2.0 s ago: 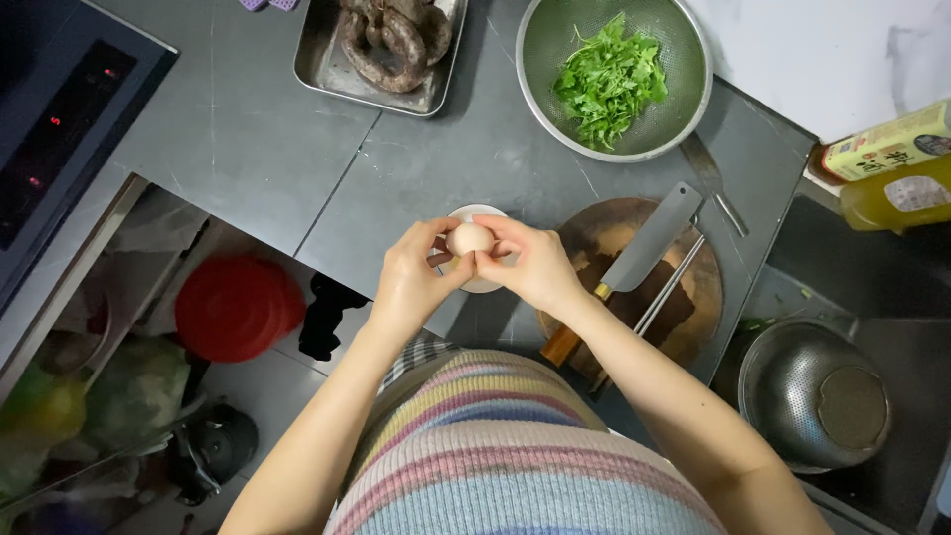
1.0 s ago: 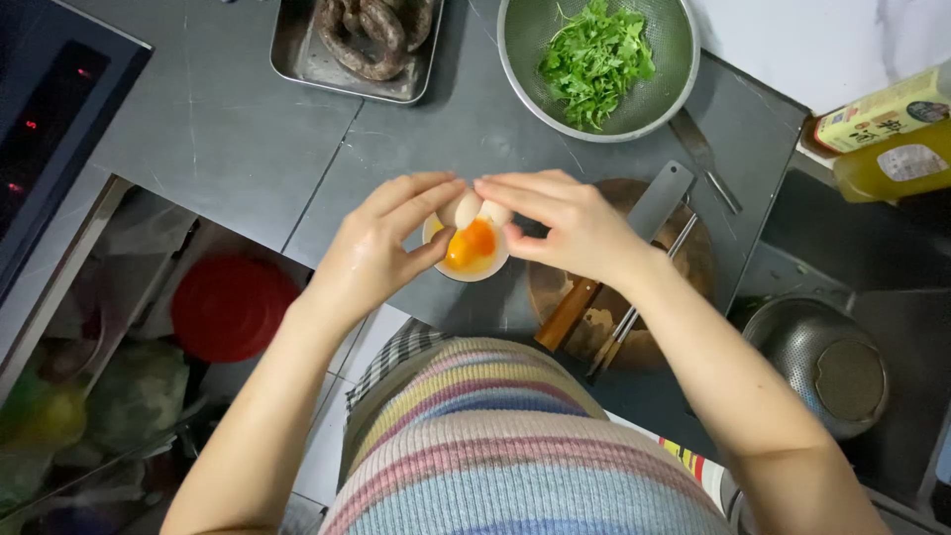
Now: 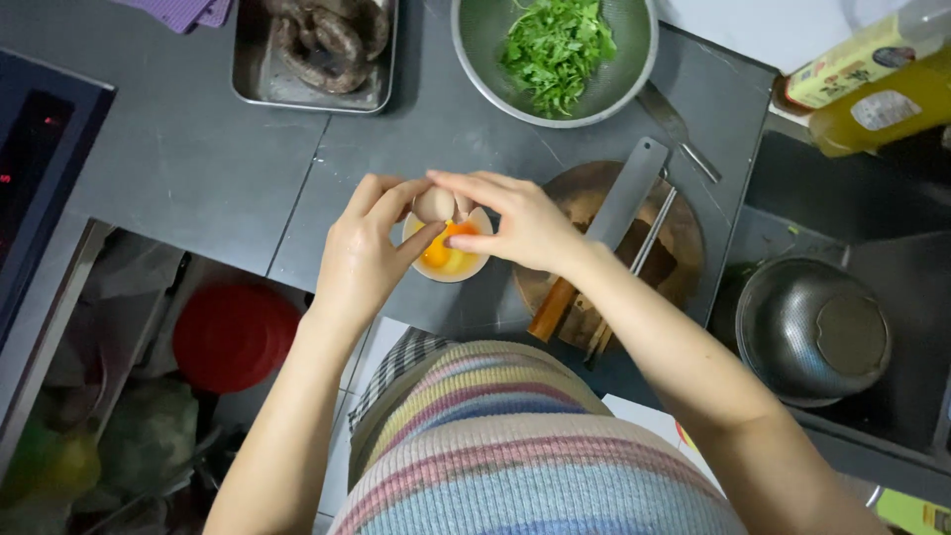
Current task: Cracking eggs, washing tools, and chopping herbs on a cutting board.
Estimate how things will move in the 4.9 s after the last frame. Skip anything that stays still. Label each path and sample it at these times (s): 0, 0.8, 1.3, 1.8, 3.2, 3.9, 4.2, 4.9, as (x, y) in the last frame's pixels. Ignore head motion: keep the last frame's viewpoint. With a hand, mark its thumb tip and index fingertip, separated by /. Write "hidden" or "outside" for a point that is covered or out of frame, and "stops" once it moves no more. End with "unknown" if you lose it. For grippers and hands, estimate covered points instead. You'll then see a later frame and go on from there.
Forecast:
egg / cracked eggshell: (441, 204) (823, 142) (750, 225) (693, 289) stops
metal chopsticks with wooden handles: (642, 256) (642, 256) (642, 256) (642, 256) (628, 231) (787, 193) (838, 176) (755, 206)
left hand: (437, 230)/(427, 185) (339, 217)/(326, 199) (420, 186)/(416, 155) (486, 117)/(479, 90) (524, 305)/(525, 281) (734, 193)/(744, 201) (776, 168)/(785, 178) (728, 194)/(739, 201)
right hand: (456, 240)/(434, 173) (835, 163)/(798, 144) (695, 236)/(714, 226) (592, 273)/(600, 247) (601, 262)/(627, 261) (921, 226)/(928, 225) outside (935, 153)/(934, 130)

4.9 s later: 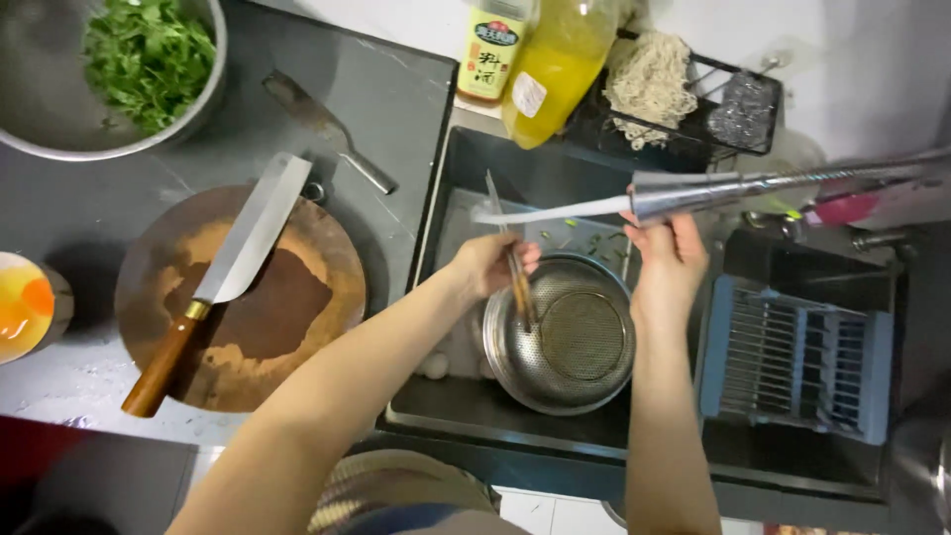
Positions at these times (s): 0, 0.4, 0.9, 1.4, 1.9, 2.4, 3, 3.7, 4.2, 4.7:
metal chopsticks with wooden handles: (511, 256) (532, 256) (495, 265) (507, 260) (505, 266) (501, 267) (504, 221) (468, 237) (444, 294) (455, 246)
chrome faucet handle: (773, 224) (773, 224) (773, 224) (773, 224) (773, 224) (773, 224) (773, 224) (773, 224) (836, 154) hidden
left hand: (513, 232)/(526, 238) (534, 237)/(544, 243) (499, 249)/(504, 260) (503, 247)/(513, 257) (511, 252)/(515, 256) (501, 245)/(510, 251) (508, 192)/(514, 197) (482, 224)/(497, 225) (468, 242)/(485, 252) (430, 308)/(429, 278)
right hand: (650, 213)/(651, 189) (559, 228)/(555, 222) (500, 217)/(499, 227) (513, 185)/(503, 193) (501, 196)/(497, 206) (510, 187)/(514, 177) (521, 191)/(519, 177) (661, 175)/(641, 166) (911, 182)/(915, 177) unknown

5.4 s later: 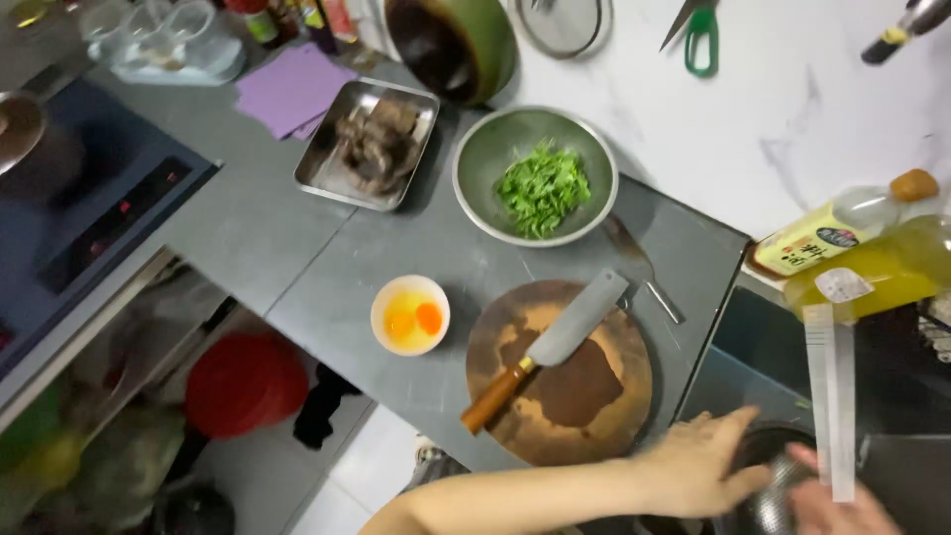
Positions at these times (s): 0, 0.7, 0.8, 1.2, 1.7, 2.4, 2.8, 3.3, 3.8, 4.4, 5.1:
metal chopsticks with wooden handles: (832, 401) (640, 245) (652, 250) (617, 236) (618, 221) (595, 209) stops
cleaver with wooden handle: (557, 340) (557, 340) (557, 340) (557, 340) (557, 340) (557, 340) (657, 327) (659, 347) (710, 350) (726, 376) (725, 371)
bunch of green herbs: (542, 190) (542, 190) (542, 190) (542, 190) (542, 190) (542, 190) (585, 182) (610, 162) (593, 331) (644, 356) (644, 356)
left hand: (765, 479)/(752, 416) (615, 466)/(630, 436) (612, 465)/(628, 434) (607, 466)/(624, 436) (596, 468)/(623, 438) (615, 222)/(614, 192) (575, 223)/(611, 181) (593, 179)/(628, 153) (556, 347)/(603, 341) (564, 230)/(564, 230) (569, 277)/(558, 266)
right hand: (811, 482)/(800, 452) (655, 268)/(652, 254) (663, 275)/(664, 262) (620, 270)/(627, 250) (623, 256)/(643, 236) (580, 387)/(632, 370) (622, 392)/(663, 379) (644, 424)/(661, 401) (682, 429)/(700, 408) (690, 456)/(712, 438) (694, 455)/(717, 435)

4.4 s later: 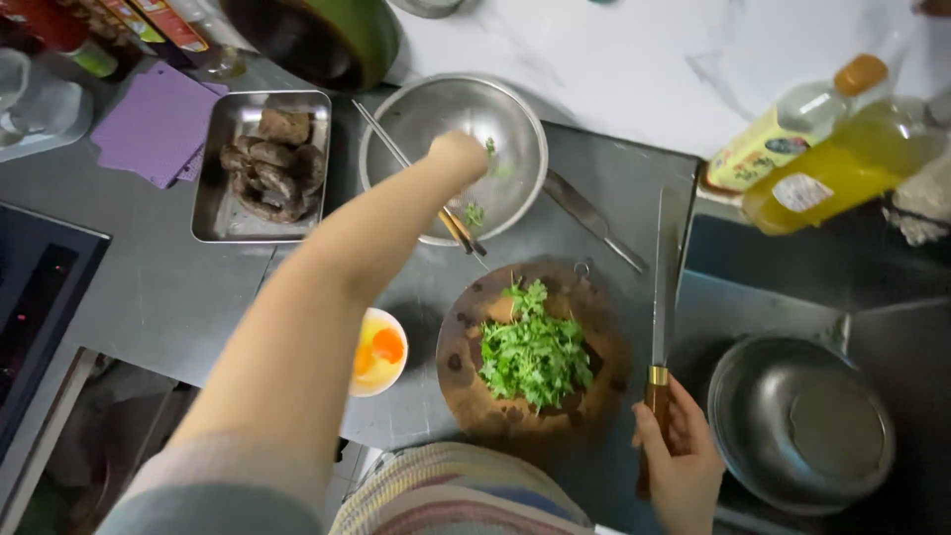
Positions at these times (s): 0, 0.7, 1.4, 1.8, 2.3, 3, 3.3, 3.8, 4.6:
cleaver with wooden handle: (661, 320) (660, 305) (666, 313) (648, 310) (643, 306) (555, 397) (497, 442) (464, 441) (474, 426)
bunch of green herbs: (532, 352) (532, 352) (532, 352) (532, 352) (532, 352) (479, 389) (450, 403) (458, 377) (455, 370)
left hand: (467, 174)/(469, 172) (494, 222)/(480, 211) (463, 160)/(464, 154) (516, 191)/(516, 189) (501, 161)/(497, 146) (486, 381)/(496, 361) (491, 435)/(465, 369) (474, 401)/(454, 354) (469, 407)/(465, 382)
right hand: (640, 412)/(663, 382) (643, 411)/(667, 379) (649, 417)/(677, 385) (647, 421)/(675, 384) (650, 417)/(676, 383) (617, 465)/(615, 424) (578, 510)/(574, 469) (559, 520)/(561, 482) (565, 499)/(588, 498)

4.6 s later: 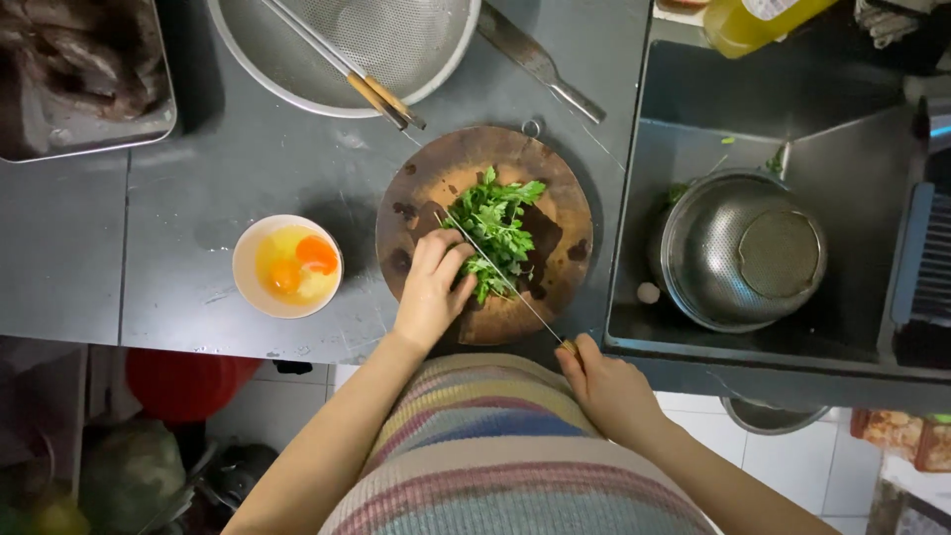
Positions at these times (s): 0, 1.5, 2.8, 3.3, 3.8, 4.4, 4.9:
cleaver with wooden handle: (513, 290) (478, 257) (553, 265) (543, 266) (539, 291) (547, 281) (517, 296)
bunch of green herbs: (492, 230) (467, 228) (460, 229) (455, 230) (463, 234) (472, 244) (477, 251)
left hand: (471, 277)/(471, 251) (459, 279)/(452, 252) (459, 262)/(452, 207) (434, 235)/(419, 214) (467, 263)/(468, 241) (459, 274)/(467, 246) (461, 287)/(468, 247)
right hand: (561, 357)/(579, 355) (513, 307)/(534, 307) (583, 329)/(580, 352) (572, 325)/(577, 335) (576, 353)/(572, 375) (585, 350)/(586, 364) (574, 362)/(584, 360)

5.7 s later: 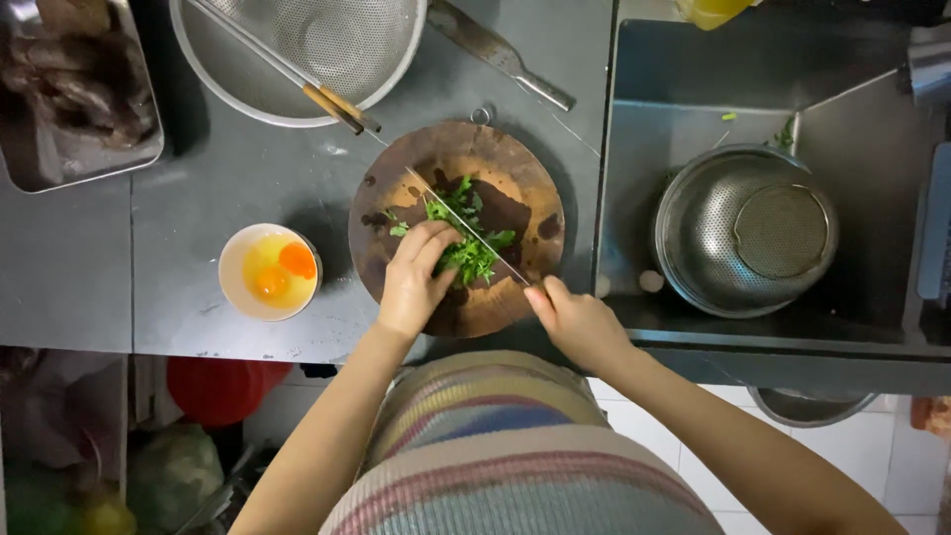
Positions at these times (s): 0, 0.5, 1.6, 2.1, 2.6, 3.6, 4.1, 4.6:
cleaver with wooden handle: (487, 247) (539, 230) (535, 240) (515, 268) (520, 276) (478, 225) (518, 279) (495, 248)
bunch of green herbs: (464, 235) (450, 214) (460, 224) (460, 216) (466, 223) (467, 221) stops
left hand: (454, 274)/(458, 241) (457, 258)/(487, 234) (447, 244)/(459, 190) (456, 257)/(462, 213) (450, 261)/(461, 224) (449, 258)/(460, 223) (448, 252)/(457, 222) (446, 252)/(452, 220)
right hand: (534, 297)/(550, 300) (581, 291)/(577, 314) (572, 302)/(571, 320) (564, 329)/(581, 336) (565, 334)/(587, 336) (530, 288)/(543, 279) (568, 340)/(590, 341) (531, 308)/(549, 304)

